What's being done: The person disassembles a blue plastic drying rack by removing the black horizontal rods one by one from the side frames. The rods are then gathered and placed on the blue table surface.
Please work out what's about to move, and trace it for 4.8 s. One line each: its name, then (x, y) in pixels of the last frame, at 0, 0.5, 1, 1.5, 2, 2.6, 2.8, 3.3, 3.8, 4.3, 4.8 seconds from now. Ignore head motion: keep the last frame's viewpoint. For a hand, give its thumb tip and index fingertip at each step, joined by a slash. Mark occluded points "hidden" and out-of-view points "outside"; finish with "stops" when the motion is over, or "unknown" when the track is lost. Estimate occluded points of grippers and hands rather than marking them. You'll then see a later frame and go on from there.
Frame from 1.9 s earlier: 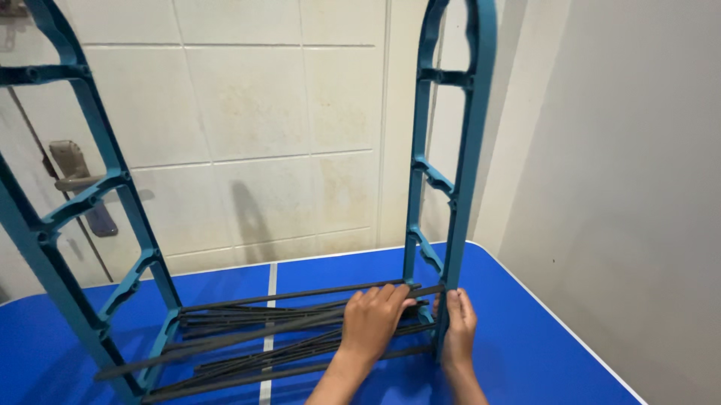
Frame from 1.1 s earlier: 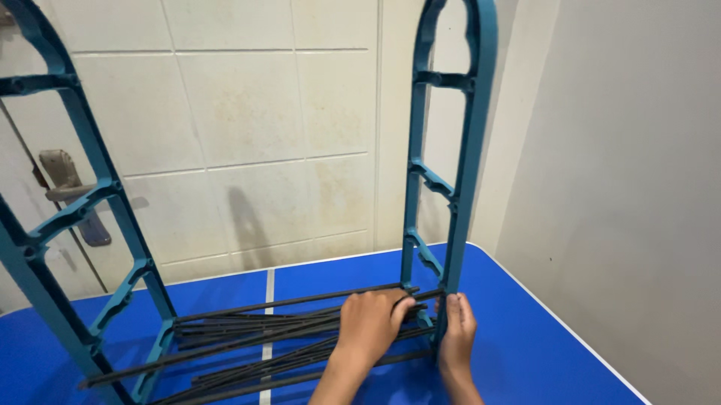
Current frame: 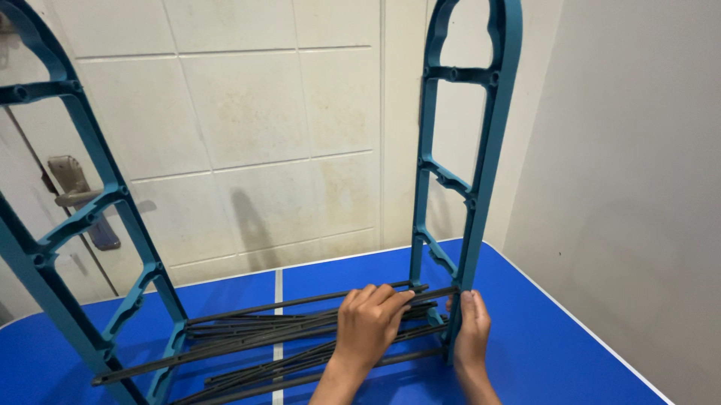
black rod: (277, 334) (276, 336) (278, 335) (279, 333) (276, 332) (280, 345) (280, 339) (312, 354) (398, 369) stops
left hand: (407, 307)/(410, 295) (406, 301)/(404, 299) (402, 306)/(408, 294) (406, 304)/(409, 294) (407, 305)/(405, 298) (414, 312)/(405, 302) (410, 310)/(409, 297) (403, 305)/(395, 320) (396, 348)/(397, 311) (408, 343)/(395, 312) (390, 368)/(412, 340)
right hand: (468, 292)/(451, 298) (467, 292)/(451, 297) (456, 295)/(469, 283) (455, 295)/(473, 279) (455, 296)/(472, 279) (454, 296)/(473, 279) (456, 297)/(474, 281) (456, 298)/(474, 281) (456, 298)/(474, 281) (455, 297)/(469, 279) (453, 294)/(469, 271)

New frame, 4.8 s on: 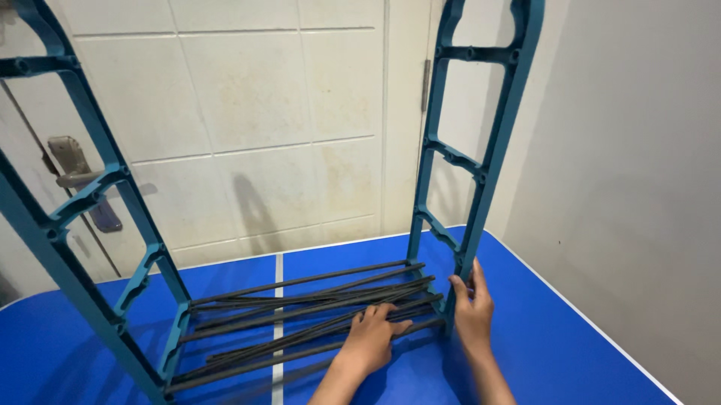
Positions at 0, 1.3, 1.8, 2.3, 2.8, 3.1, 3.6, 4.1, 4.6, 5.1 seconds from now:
blue plastic side frame: (456, 159) (449, 155) (453, 156) (435, 156) (441, 156) stops
blue plastic side frame: (86, 197) (86, 197) (86, 197) (86, 197) (86, 197) (86, 197) (86, 197) (86, 197) (86, 197) (55, 191)
black rod: (306, 353) (305, 347) (302, 346) (310, 346) (317, 343) (313, 346) (303, 352) (312, 345) (303, 349) (292, 354)
left hand: (389, 348)/(411, 321) (384, 336)/(392, 318) (397, 336)/(395, 324) (431, 323)/(422, 317) (438, 322)/(424, 320) (436, 327)/(421, 320) (383, 344)/(381, 324) (196, 365)/(203, 350) (113, 374)/(127, 366) (112, 374)/(144, 370)
right hand: (453, 278)/(470, 255) (442, 307)/(450, 299) (445, 329)/(450, 306) (463, 322)/(459, 310) (438, 331)/(441, 316) (440, 329)/(444, 314) (460, 316)/(458, 306) (375, 331)/(369, 321) (187, 382)/(180, 371) (145, 399)/(150, 389)

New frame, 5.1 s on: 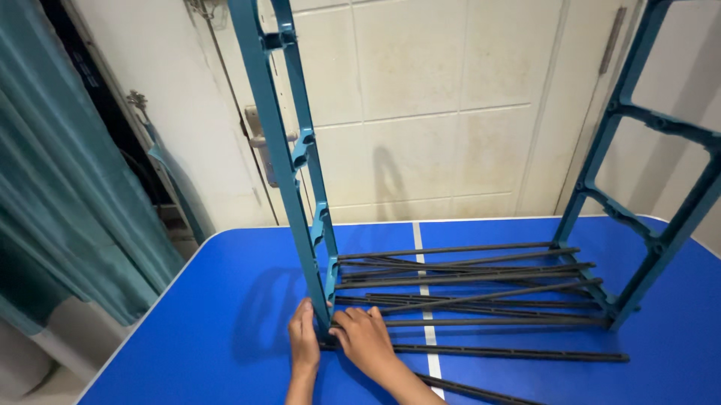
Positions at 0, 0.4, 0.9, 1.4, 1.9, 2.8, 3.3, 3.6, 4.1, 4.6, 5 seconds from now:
blue plastic side frame: (299, 152) (297, 152) (291, 154) (291, 158) (290, 161) (290, 161) (292, 160) (294, 160) (295, 159) (290, 163) (301, 157)
black rod: (467, 322) (465, 328) (469, 333) (485, 345) stops
black rod: (467, 299) (467, 299) (467, 299) (467, 299) (473, 303) (479, 314) (475, 311) (476, 310) (474, 298) (469, 306) (458, 305)
left hand: (306, 305)/(325, 307) (304, 305)/(330, 306) (300, 305)/(329, 308) (305, 305)/(330, 308) (319, 309)/(321, 284) (323, 300)/(302, 293) (313, 290)/(318, 283) (312, 291)/(318, 285) (304, 290)/(309, 280) (307, 292)/(309, 279) (321, 297)/(294, 284)
right hand: (332, 331)/(335, 323) (329, 335)/(337, 328) (329, 344)/(345, 339) (383, 303)/(378, 285) (394, 294)/(393, 290) (380, 301)/(370, 290) (337, 298)/(340, 287) (337, 296)/(338, 287) (333, 302)/(345, 298) (360, 319)/(347, 307) (481, 306)/(473, 297)

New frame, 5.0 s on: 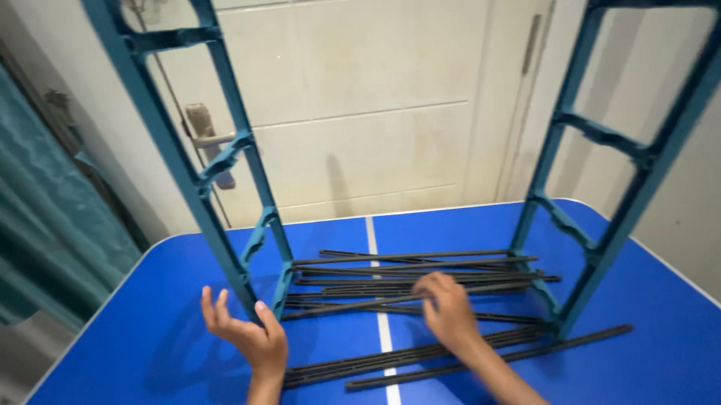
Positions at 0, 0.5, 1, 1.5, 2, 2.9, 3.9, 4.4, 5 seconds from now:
black rod: (406, 299) (411, 296) (409, 299) (414, 298) (402, 318) stops
black rod: (417, 267) (417, 267) (417, 267) (417, 267) (417, 261) (397, 268) stops
left hand: (260, 304)/(227, 292) (388, 301)/(387, 286) (393, 307)/(391, 298) (389, 307)/(387, 298) (380, 300)/(381, 278) (376, 299)/(377, 272) (360, 297)/(363, 280) (361, 301)/(376, 285) (362, 297)/(369, 283)
right hand: (427, 299)/(418, 291) (515, 301)/(513, 276) (513, 280)/(515, 282) (509, 282)/(514, 281) (499, 272)/(487, 250) (480, 286)/(473, 269) (492, 292)/(487, 273) (485, 293)/(474, 271) (454, 294)/(450, 282)

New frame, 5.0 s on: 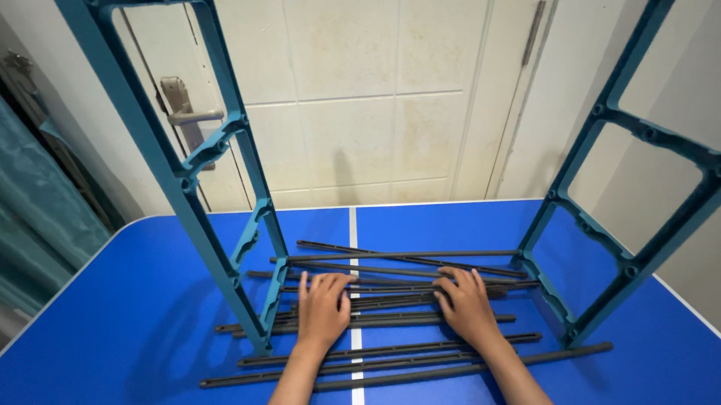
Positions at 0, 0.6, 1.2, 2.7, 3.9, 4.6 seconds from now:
blue plastic side frame: (210, 149) (210, 149) (210, 149) (192, 152) (172, 166) (121, 299)
black rod: (383, 270) (404, 280) (409, 278) (376, 287) stops
left hand: (343, 296)/(351, 282) (339, 291)/(340, 281) (341, 292)/(343, 282) (283, 303)/(270, 272) (284, 304)/(271, 269) (284, 308)/(275, 270)
right hand: (438, 295)/(435, 283) (480, 282)/(474, 273) (488, 279)/(480, 269) (368, 289)/(359, 267) (287, 281)/(296, 276) (310, 284)/(299, 275)

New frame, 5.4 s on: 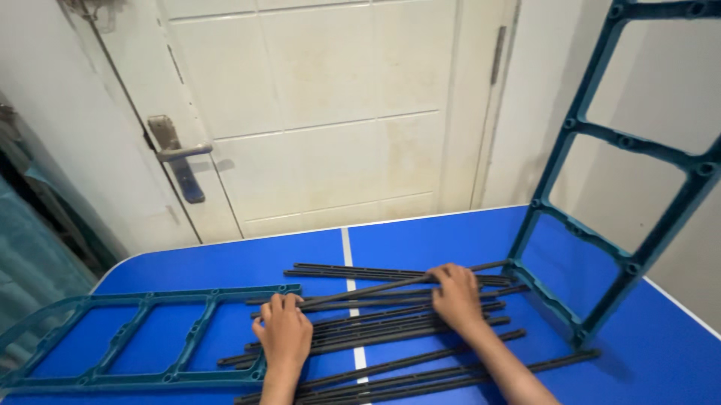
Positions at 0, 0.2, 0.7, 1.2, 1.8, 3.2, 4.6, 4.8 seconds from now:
blue plastic side frame: (631, 144) (631, 144) (642, 143) (642, 142) (670, 154) (715, 212) (579, 263) (581, 263)
black rod: (389, 286) (396, 289) (405, 295) (403, 295) (407, 304) (407, 306) (425, 358) (425, 358)
left hand: (298, 312)/(299, 302) (299, 307)/(299, 308) (326, 306)/(318, 316) (324, 307)/(318, 315) (326, 313)/(321, 318) (312, 323)/(306, 331) (322, 323)/(319, 326) (366, 336)/(359, 314)
right hand: (436, 289)/(430, 273) (476, 288)/(472, 267) (496, 281)/(501, 269) (506, 276)/(502, 270) (514, 276)/(505, 275) (520, 283)/(526, 276) (536, 299)/(539, 299) (515, 306)/(532, 296)

